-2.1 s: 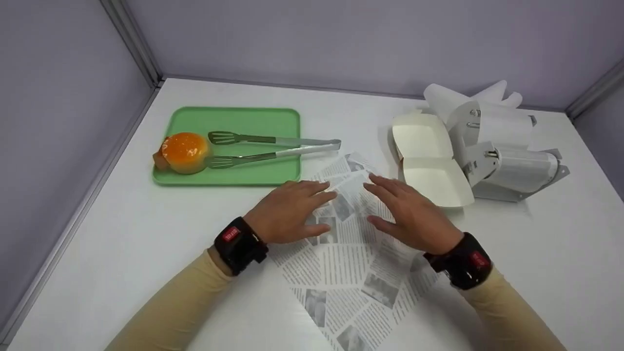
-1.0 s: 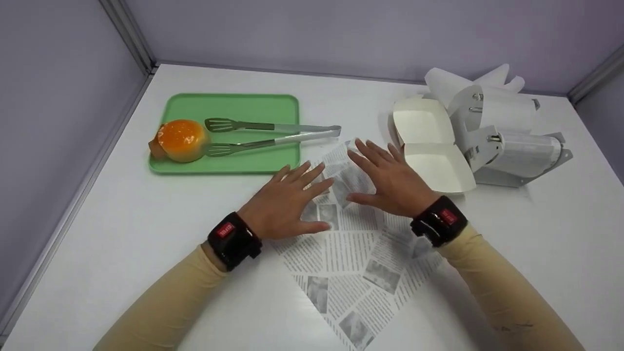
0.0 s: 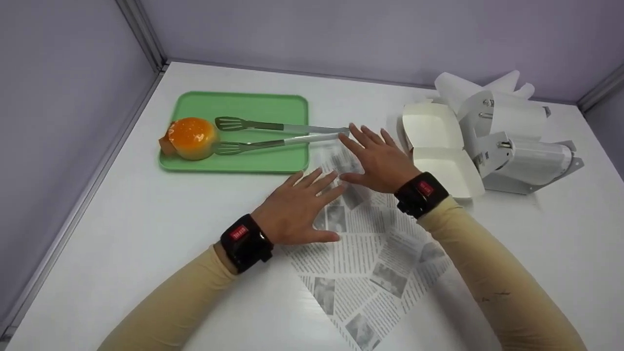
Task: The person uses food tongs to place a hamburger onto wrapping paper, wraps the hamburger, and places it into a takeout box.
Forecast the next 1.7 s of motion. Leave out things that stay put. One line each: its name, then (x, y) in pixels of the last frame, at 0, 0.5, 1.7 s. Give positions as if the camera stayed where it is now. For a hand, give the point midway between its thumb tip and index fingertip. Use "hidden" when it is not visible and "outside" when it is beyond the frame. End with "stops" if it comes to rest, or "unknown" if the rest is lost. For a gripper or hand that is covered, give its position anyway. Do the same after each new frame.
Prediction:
right hand: (341, 156) (334, 143) (311, 137)

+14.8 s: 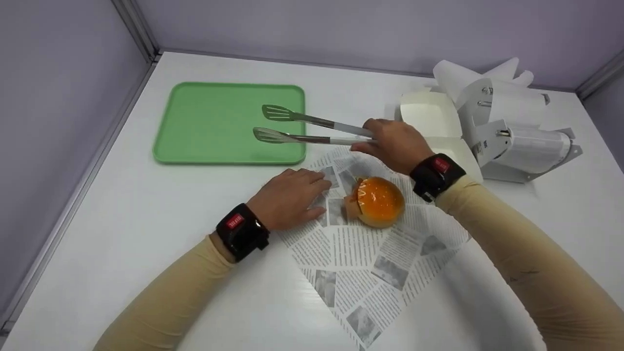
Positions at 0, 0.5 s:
metal food tongs: (332, 133) (313, 130)
right hand: (359, 143) (342, 138)

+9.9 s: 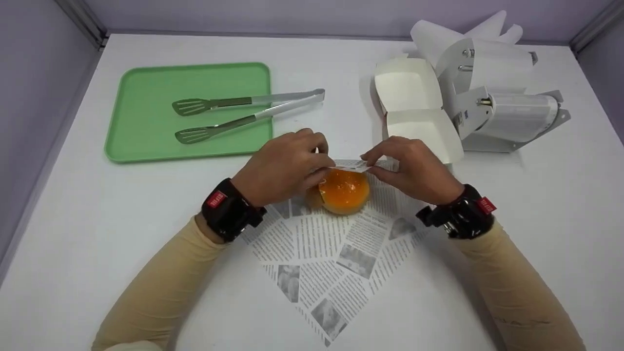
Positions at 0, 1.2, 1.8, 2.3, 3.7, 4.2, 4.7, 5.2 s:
hamburger with glossy orange bun: (342, 190) (342, 190) (342, 190) (342, 190) (335, 181) (333, 182) (335, 180) hidden
newsprint-patterned wrapping paper: (328, 222) (327, 225) (328, 226) (327, 227) (322, 209) (321, 207) (318, 188) (327, 177)
left hand: (332, 169) (338, 195) (341, 203) (339, 199) (359, 293) (362, 263) (356, 208) (353, 192)
right hand: (368, 168) (362, 180) (349, 188) (345, 190) (344, 168) stops

